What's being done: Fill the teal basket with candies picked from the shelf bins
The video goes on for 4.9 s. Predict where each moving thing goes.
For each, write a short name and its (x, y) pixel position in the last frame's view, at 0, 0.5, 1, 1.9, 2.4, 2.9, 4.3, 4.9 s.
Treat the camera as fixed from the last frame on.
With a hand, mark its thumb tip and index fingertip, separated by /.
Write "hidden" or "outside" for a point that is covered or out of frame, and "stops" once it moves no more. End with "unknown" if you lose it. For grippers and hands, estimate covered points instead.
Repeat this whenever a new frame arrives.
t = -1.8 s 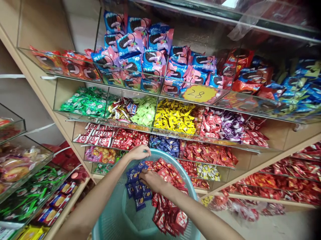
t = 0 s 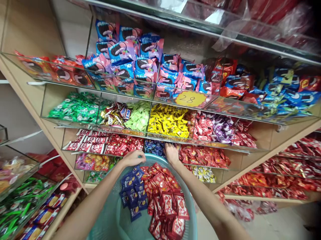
small blue candy packet: hidden hidden (160, 155) (151, 155) (149, 156) (150, 160) hidden (139, 170)
left hand: (143, 160)/(145, 162) (143, 160)/(145, 162) (144, 160)/(145, 162) (146, 159)/(143, 160) (146, 160)/(143, 161) (146, 159)/(145, 160) (147, 153)/(145, 161) (146, 153)/(144, 160)
right hand: (165, 148)/(166, 147) (170, 148)/(168, 147) (162, 153)/(164, 155) (154, 154)/(157, 156) (154, 155)/(156, 157) (154, 156)/(156, 159) unknown

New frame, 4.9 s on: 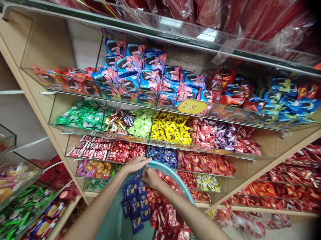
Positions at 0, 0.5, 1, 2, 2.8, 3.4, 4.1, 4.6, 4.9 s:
teal plastic basket: (145, 216) (147, 215) (150, 211) (148, 215) (147, 220) (146, 222) (146, 226) stops
small blue candy packet: hidden hidden hidden (155, 168) (152, 166) (152, 169) (145, 189) (136, 190) (133, 189)
left hand: (149, 160)/(147, 167) (150, 159)/(147, 167) (150, 159)/(147, 167) (151, 169)/(150, 167) (146, 168)/(147, 167) (146, 168)/(146, 168) (147, 166)/(148, 168) stops
right hand: (144, 180)/(143, 179) (162, 162)/(161, 163) (173, 156)/(170, 153) (157, 168)/(160, 168) (156, 163)/(158, 166) (157, 167)/(160, 171) (150, 189)/(153, 190) (139, 189)/(140, 191) (135, 187)/(134, 186)

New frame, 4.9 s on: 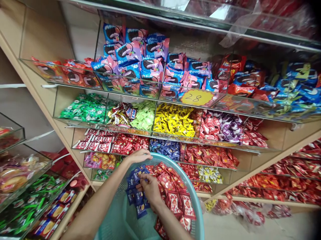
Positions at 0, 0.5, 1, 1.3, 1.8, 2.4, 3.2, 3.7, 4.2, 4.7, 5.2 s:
small blue candy packet: hidden hidden hidden hidden hidden hidden hidden hidden (176, 150) (154, 153) (154, 154)
right hand: (138, 177)/(137, 177) (139, 178)/(140, 170) (139, 180)/(138, 173) (139, 179)/(138, 172) (144, 175)/(143, 168) (141, 179)/(140, 171) (161, 163)/(158, 160) (180, 157)/(176, 151) (178, 147)/(177, 149) (159, 151)/(159, 155) (159, 152)/(159, 155)

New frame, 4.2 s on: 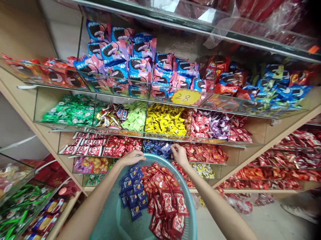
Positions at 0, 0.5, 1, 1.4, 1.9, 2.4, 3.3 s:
small blue candy packet: (169, 149) (147, 154) (147, 155) (147, 156) (145, 157) (149, 158) (141, 169)
right hand: (170, 146)/(170, 149) (152, 152)/(152, 156) (152, 153)/(153, 156) (154, 156)/(153, 153) (156, 161)/(147, 156) (157, 158)/(154, 157) (143, 167)/(141, 169)

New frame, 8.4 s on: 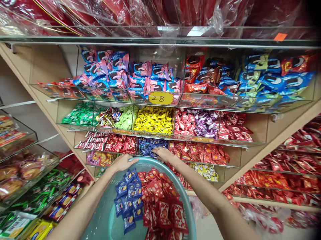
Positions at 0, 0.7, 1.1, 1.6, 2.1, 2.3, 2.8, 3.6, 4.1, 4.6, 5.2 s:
teal plastic basket: (139, 213) (138, 210) (139, 212) (139, 212) (137, 214) (137, 214) (136, 211) (138, 206) (139, 207) (135, 209) (133, 207)
small blue candy packet: hidden (155, 147) (152, 153) (143, 167) (138, 174) (136, 174) (136, 167) hidden hidden hidden hidden
left hand: (139, 159)/(130, 165) (139, 156)/(131, 162) (141, 156)/(133, 161) (143, 155)/(136, 160) (140, 153)/(135, 160) (140, 152)/(134, 161) (137, 149)/(132, 162) (140, 147)/(134, 160) (138, 149)/(132, 161) (132, 151)/(128, 164) (131, 151)/(128, 163)
right hand: (158, 156)/(151, 153) (154, 145)/(153, 144) (154, 152)/(152, 150) (145, 171)/(142, 160) (139, 178)/(134, 168) (133, 182)/(127, 171) (136, 171)/(132, 163) (135, 169)/(133, 162) (147, 150)/(146, 147) (156, 151)/(155, 145) (154, 152)/(153, 144)

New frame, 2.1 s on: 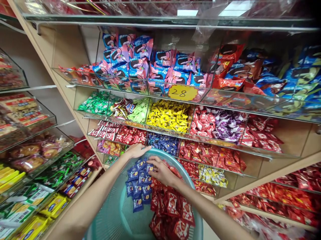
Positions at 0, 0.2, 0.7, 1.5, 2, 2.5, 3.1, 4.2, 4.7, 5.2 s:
teal plastic basket: (144, 207) (145, 206) (144, 203) (147, 200) (147, 201) (143, 201) (141, 199) (143, 203) stops
small blue candy packet: (148, 168) (146, 168) (146, 161) hidden hidden hidden hidden hidden hidden hidden
small blue candy packet: hidden hidden hidden hidden hidden hidden (164, 144) (151, 163) (155, 157) hidden
left hand: (151, 148)/(144, 154) (151, 146)/(144, 154) (148, 143)/(142, 155) (151, 142)/(144, 154) (149, 143)/(142, 154) (144, 144)/(138, 156) (142, 144)/(137, 155) (147, 144)/(141, 154) stops
right hand: (149, 172)/(145, 162) (143, 175)/(138, 164) (145, 165)/(142, 156) (145, 162)/(143, 155) (159, 145)/(157, 142) (166, 147)/(165, 141) (164, 148)/(164, 140) (149, 166)/(152, 160) (152, 159)/(155, 154) (138, 171)/(137, 165)

